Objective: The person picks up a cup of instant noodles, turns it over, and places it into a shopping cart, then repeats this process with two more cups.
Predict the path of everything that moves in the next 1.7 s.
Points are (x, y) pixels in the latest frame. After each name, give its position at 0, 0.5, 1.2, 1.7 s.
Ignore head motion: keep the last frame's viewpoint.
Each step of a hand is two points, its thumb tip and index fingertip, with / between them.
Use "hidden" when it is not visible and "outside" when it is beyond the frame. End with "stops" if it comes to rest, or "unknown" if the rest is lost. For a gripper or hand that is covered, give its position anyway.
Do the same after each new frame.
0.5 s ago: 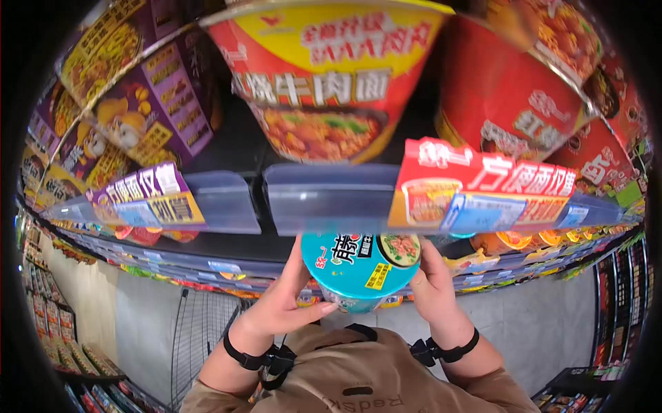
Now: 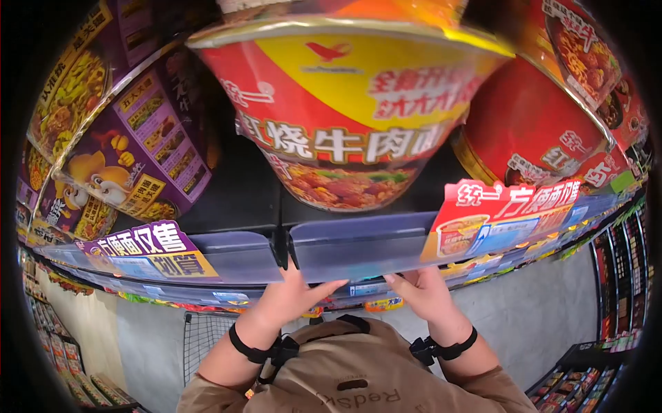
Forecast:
teal instant noodle cup: (365, 278) (376, 266) (373, 232) (373, 232)
left hand: (342, 283)/(320, 237) (367, 279)/(351, 238) (211, 404)/(200, 395) outside
right hand: (386, 278)/(384, 246) (417, 313)/(428, 251) (384, 344)/(366, 340) outside/(286, 410)

